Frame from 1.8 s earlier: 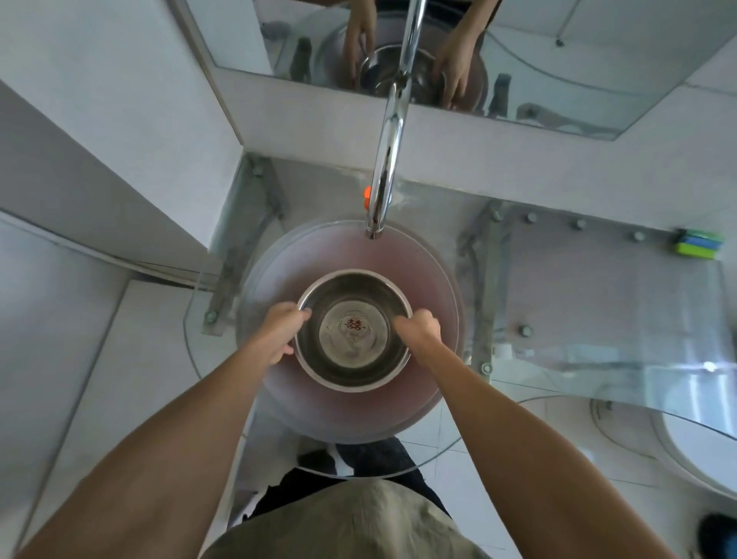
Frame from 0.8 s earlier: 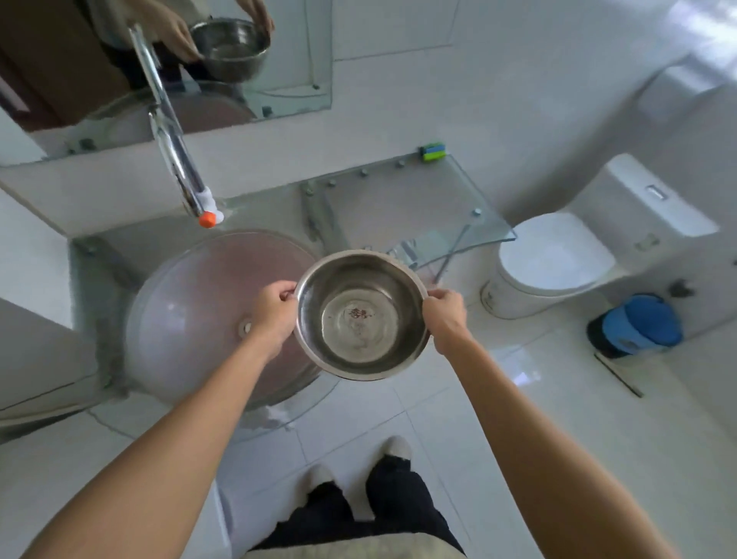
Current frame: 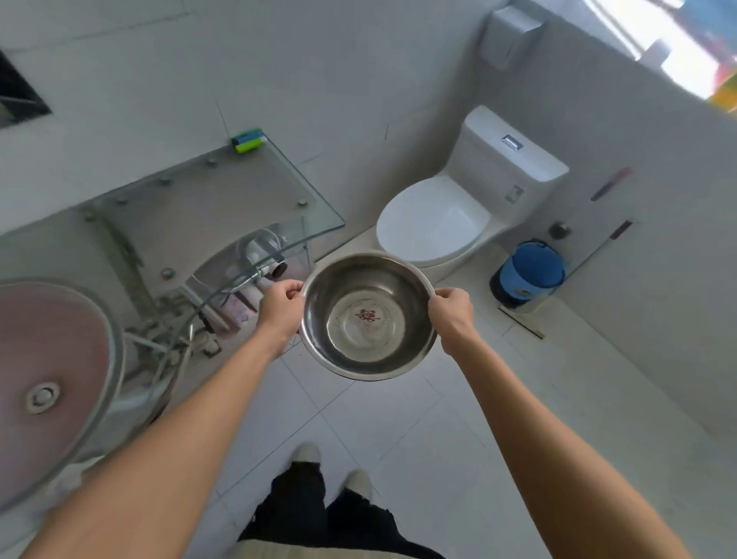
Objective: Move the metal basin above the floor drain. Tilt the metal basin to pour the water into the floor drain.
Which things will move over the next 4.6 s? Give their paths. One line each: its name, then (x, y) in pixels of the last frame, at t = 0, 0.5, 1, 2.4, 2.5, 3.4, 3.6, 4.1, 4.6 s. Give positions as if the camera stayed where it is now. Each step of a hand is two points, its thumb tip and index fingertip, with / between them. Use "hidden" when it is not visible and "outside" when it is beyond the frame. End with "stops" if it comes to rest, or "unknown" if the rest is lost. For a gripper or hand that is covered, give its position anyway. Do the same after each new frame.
stainless steel basin: (367, 316) (415, 262) (414, 238) (346, 302) (342, 302) (329, 305) stops
left hand: (300, 296)/(305, 286) (360, 249)/(366, 244) (369, 236)/(369, 235) (326, 318)/(328, 314) (323, 318)/(325, 314) (311, 318)/(314, 314) stops
right hand: (436, 310)/(428, 309) (468, 256)/(455, 250) (458, 220)/(442, 222) (358, 282)/(358, 283) (355, 284)/(355, 284) (342, 286)/(342, 287) stops

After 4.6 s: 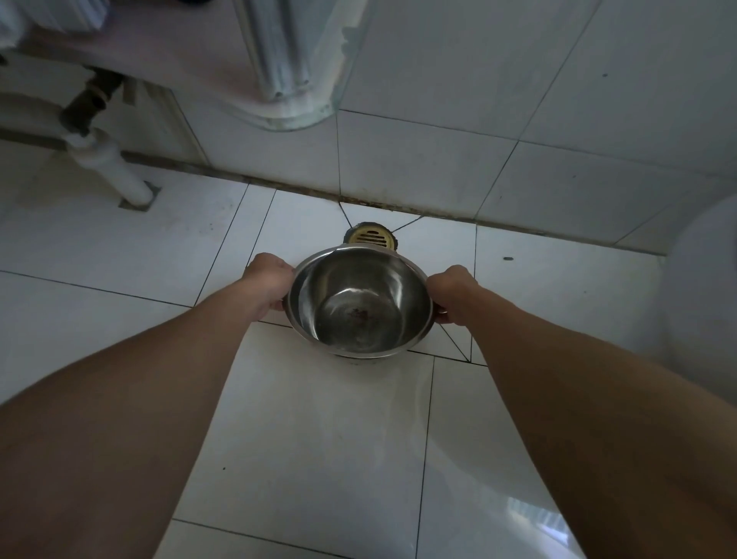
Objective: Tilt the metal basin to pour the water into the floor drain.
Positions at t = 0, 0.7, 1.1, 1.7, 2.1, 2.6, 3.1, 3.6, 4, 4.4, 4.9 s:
left hand: (286, 288)/(296, 287) (284, 286)/(290, 287) (282, 286)/(288, 285) (284, 284)/(289, 284) (282, 283)/(288, 281) (284, 284)/(292, 280) (282, 279)/(291, 273) (283, 273)/(289, 272) (285, 271)/(287, 269) (282, 266)/(285, 263) (281, 262)/(283, 261)

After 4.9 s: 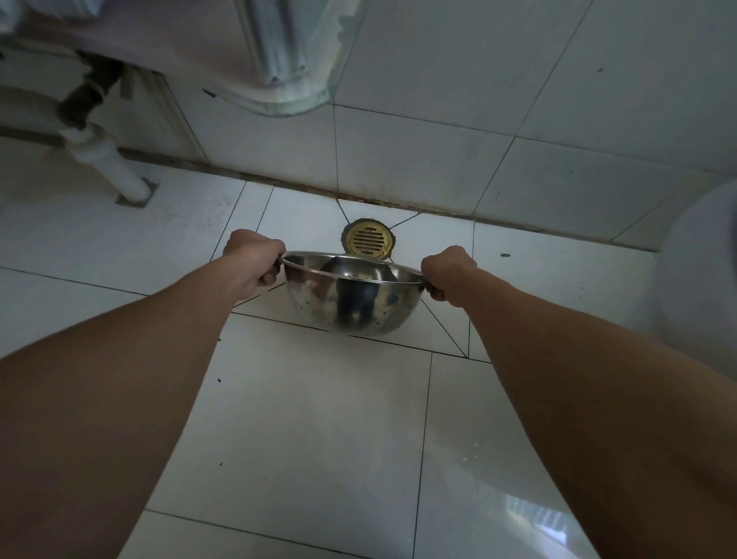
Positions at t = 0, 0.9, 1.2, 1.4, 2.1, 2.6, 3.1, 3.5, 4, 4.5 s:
stainless steel basin: (354, 292) (348, 283) (350, 281) (345, 276) (348, 262) (357, 249) (364, 237) (368, 220) (361, 221) (352, 252)
left hand: (278, 257)/(280, 256) (274, 245)/(267, 242) (276, 245)/(268, 240) (272, 234)/(266, 232) (279, 214)/(274, 210) (287, 207)/(283, 207) (283, 223)/(282, 219) (287, 212)/(285, 208) (278, 216)/(274, 210) (275, 234)/(282, 236)
right hand: (430, 272)/(429, 276) (429, 270)/(417, 274) (435, 269)/(423, 271) (428, 271)/(416, 274) (422, 277)/(415, 282) (430, 268)/(417, 273) (446, 238)/(434, 258) (451, 224)/(436, 252) (446, 232)/(433, 249) (432, 241)/(429, 232)

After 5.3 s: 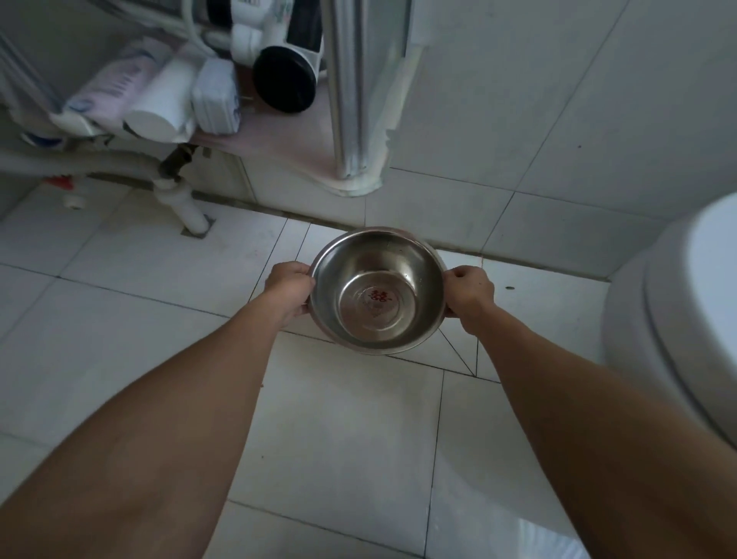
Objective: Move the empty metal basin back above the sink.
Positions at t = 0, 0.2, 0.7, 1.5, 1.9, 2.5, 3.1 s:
stainless steel basin: (377, 290) (365, 300) (77, 366) hidden hidden hidden hidden
left hand: (310, 289)/(321, 275) (293, 298)/(301, 281) outside unknown
right hand: (452, 278)/(442, 284) (451, 289)/(440, 290) (429, 295)/(388, 319) unknown

